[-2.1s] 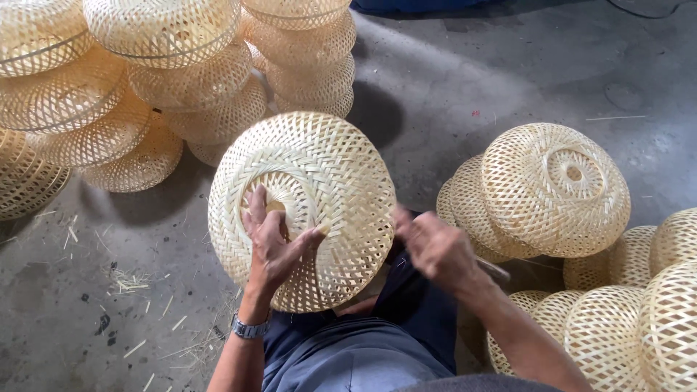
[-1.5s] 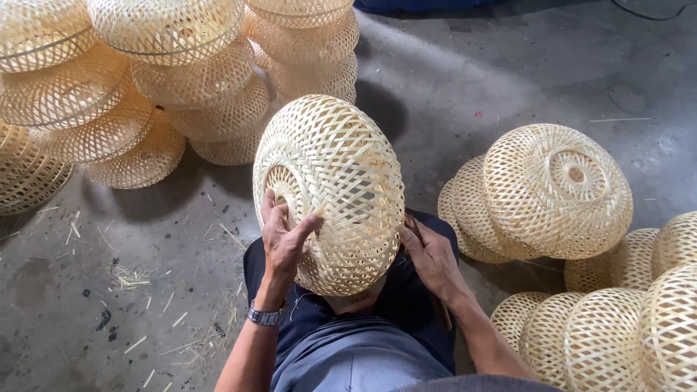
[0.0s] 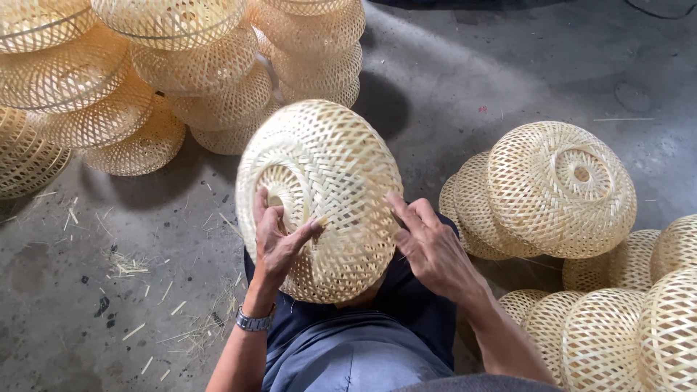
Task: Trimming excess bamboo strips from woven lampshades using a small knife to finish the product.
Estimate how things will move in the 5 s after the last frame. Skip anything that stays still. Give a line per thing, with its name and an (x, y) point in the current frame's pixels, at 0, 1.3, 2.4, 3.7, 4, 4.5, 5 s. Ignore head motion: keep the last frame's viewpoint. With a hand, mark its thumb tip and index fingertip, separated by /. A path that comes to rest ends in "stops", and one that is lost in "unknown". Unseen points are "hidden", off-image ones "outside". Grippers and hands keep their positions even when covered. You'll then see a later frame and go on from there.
round woven bamboo lampshade: (319, 200) (291, 182) (297, 184) (304, 195) stops
small knife with long wooden handle: hidden hidden (421, 245) hidden (440, 243) stops
left hand: (320, 225)/(297, 215) (341, 225)/(297, 214) (340, 223)/(299, 208) (329, 229)/(295, 223) (333, 234)/(297, 216) stops
right hand: (388, 237)/(387, 202) (381, 223)/(378, 191) (364, 236)/(368, 188) (407, 213)/(409, 175) (374, 241)/(359, 202) (390, 222)/(377, 189) (376, 242)/(353, 214)

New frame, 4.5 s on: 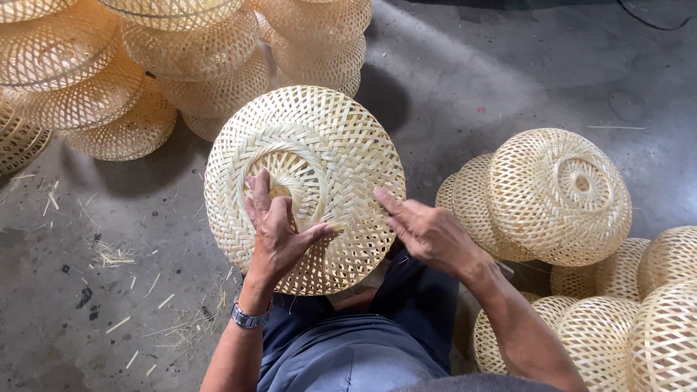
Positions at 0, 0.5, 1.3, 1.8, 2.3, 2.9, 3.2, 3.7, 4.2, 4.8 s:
round woven bamboo lampshade: (305, 189) (306, 188) (309, 182) (321, 164) (330, 186) (330, 194) (330, 195) (327, 183) (315, 190) (317, 196)
small knife with long wooden handle: (449, 242) (446, 243) (446, 251) (435, 267) (442, 253) (438, 247) (436, 244) (432, 238) (439, 231) (446, 222)
left hand: (331, 230)/(293, 214) (335, 234)/(298, 210) (325, 235)/(294, 211) (335, 222)/(299, 201) (324, 195)/(312, 195) (315, 205)/(306, 200) (315, 208)/(306, 204) (299, 211)/(295, 199) (306, 208)/(286, 203) (309, 212)/(288, 204)
right hand: (392, 220)/(381, 185) (376, 240)/(354, 210) (388, 237)/(369, 208) (432, 211)/(427, 193) (412, 226)/(413, 208) (377, 228)/(379, 190) (375, 232)/(377, 196) (399, 225)/(405, 193) (389, 213)/(384, 191) (386, 227)/(381, 206)

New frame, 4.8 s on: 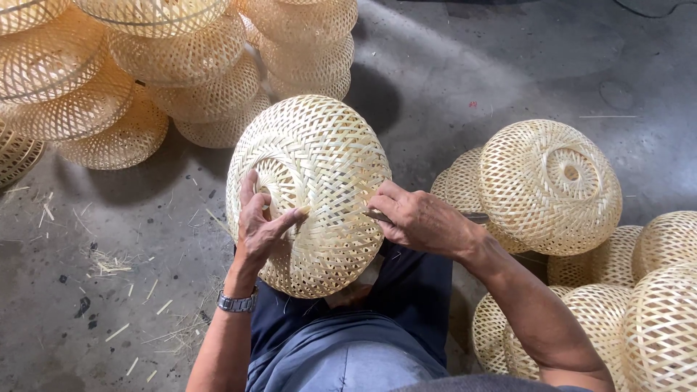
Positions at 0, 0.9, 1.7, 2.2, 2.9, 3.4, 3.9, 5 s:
round woven bamboo lampshade: (309, 196) (294, 174) (274, 165) (281, 168) (283, 177) (300, 187) stops
small knife with long wooden handle: (438, 217) (402, 248) (397, 251) (402, 249) (429, 222) (455, 198) (464, 196) (454, 205)
left hand: (302, 212)/(281, 205) (290, 199)/(269, 198) (293, 209)/(257, 195) (308, 224)/(262, 197) (298, 227)/(259, 202) (294, 237)/(266, 204) (296, 242)/(268, 207) (302, 240)/(267, 210)
right hand: (378, 224)/(372, 204) (370, 202)/(371, 188) (373, 211)/(369, 201) (370, 201)/(366, 192) (391, 191)/(391, 163) (381, 188)/(381, 143) (375, 201)/(368, 140) (378, 204)/(354, 179)

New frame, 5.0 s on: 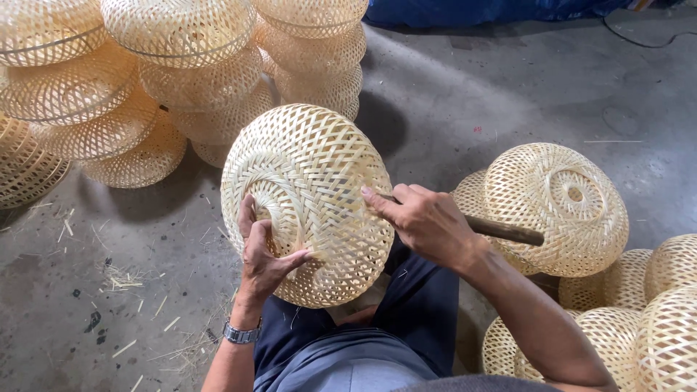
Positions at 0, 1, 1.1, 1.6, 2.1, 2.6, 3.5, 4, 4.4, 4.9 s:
round woven bamboo lampshade: (308, 205) (288, 207) (296, 216) (292, 213) (273, 195) (259, 186) (279, 206) (298, 197) (297, 170) (298, 193)
small knife with long wooden handle: (457, 218) (447, 224) (444, 221) (447, 221) (440, 233) (442, 226) (426, 249) (422, 266) (411, 267) (403, 293)
left hand: (311, 252)/(279, 223) (316, 254)/(274, 225) (312, 254)/(276, 226) (311, 253)/(272, 226) (316, 251)/(269, 230) (316, 250)/(268, 230) (313, 247)/(270, 221) (286, 212)/(277, 206) (289, 211)/(274, 195) (289, 198)/(287, 201)
right hand: (384, 217)/(362, 193) (380, 212)/(362, 188) (383, 216)/(361, 193) (393, 202)/(381, 174) (368, 233)/(356, 191) (379, 214)/(353, 183) (363, 242)/(346, 220) (406, 216)/(393, 212) (382, 233)/(378, 229) (388, 249)/(377, 249)

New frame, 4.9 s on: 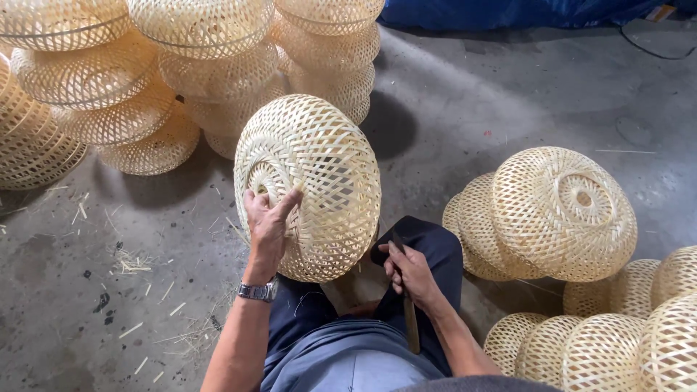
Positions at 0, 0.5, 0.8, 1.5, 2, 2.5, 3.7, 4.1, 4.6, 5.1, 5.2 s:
round woven bamboo lampshade: (307, 187) (313, 197) (315, 200) (303, 189) (305, 194) (293, 180) (309, 196) (317, 211) (318, 217) (276, 178) (270, 175)
small knife with long wooden handle: (406, 292) (406, 288) (407, 285) (407, 277) hidden hidden (448, 204) (454, 205) (462, 195) (434, 234) (434, 233)
left hand: (298, 192)/(295, 194) (301, 203)/(294, 206) (303, 207)/(300, 210) (294, 202)/(283, 201) (293, 207)/(284, 203) (297, 217)/(273, 207) (301, 247)/(283, 219) (296, 254)/(285, 230) (304, 258)/(289, 228) (312, 251)/(271, 227) (312, 251)/(270, 228)
right hand: (393, 247)/(381, 248) (368, 224)/(367, 196) (363, 227)/(363, 203) (400, 228)/(392, 229) (365, 225)/(364, 204) (374, 239)/(374, 223) (393, 202)/(382, 159) (395, 209)/(374, 187) (428, 187)/(424, 152) (389, 220)/(395, 173) (388, 220)/(393, 172)

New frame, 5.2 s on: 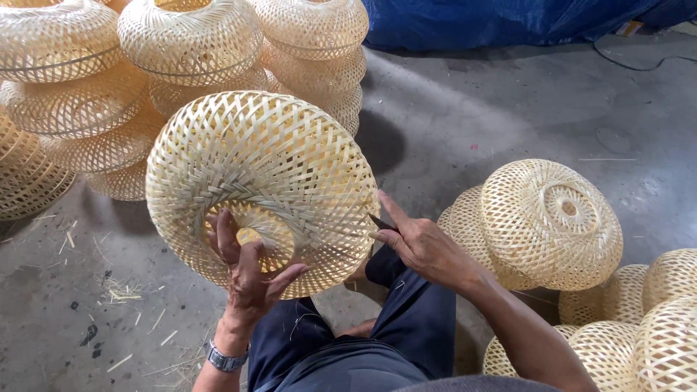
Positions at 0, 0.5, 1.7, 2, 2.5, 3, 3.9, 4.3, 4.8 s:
round woven bamboo lampshade: (262, 195) (268, 202) (280, 211) (282, 213) (290, 214) (310, 224) (292, 212) (299, 220) (307, 214)
small knife with long wooden handle: (425, 246) (427, 248) (420, 248) hidden hidden hidden (416, 251) (416, 257) (423, 281)
left hand: (306, 268)/(264, 247) (314, 269)/(275, 251) (326, 272)/(286, 258) (327, 271)/(287, 260) (339, 267)/(302, 259) (333, 273)/(296, 262) (339, 273)/(301, 258) (343, 272)/(306, 259) (335, 273)/(298, 252)
right hand: (379, 235)/(383, 188) (380, 231)/(372, 198) (369, 234)/(375, 185) (364, 234)/(358, 199) (349, 245)/(338, 216) (401, 221)/(415, 180) (366, 237)/(371, 190) (368, 233)/(362, 203) (416, 213)/(418, 196)

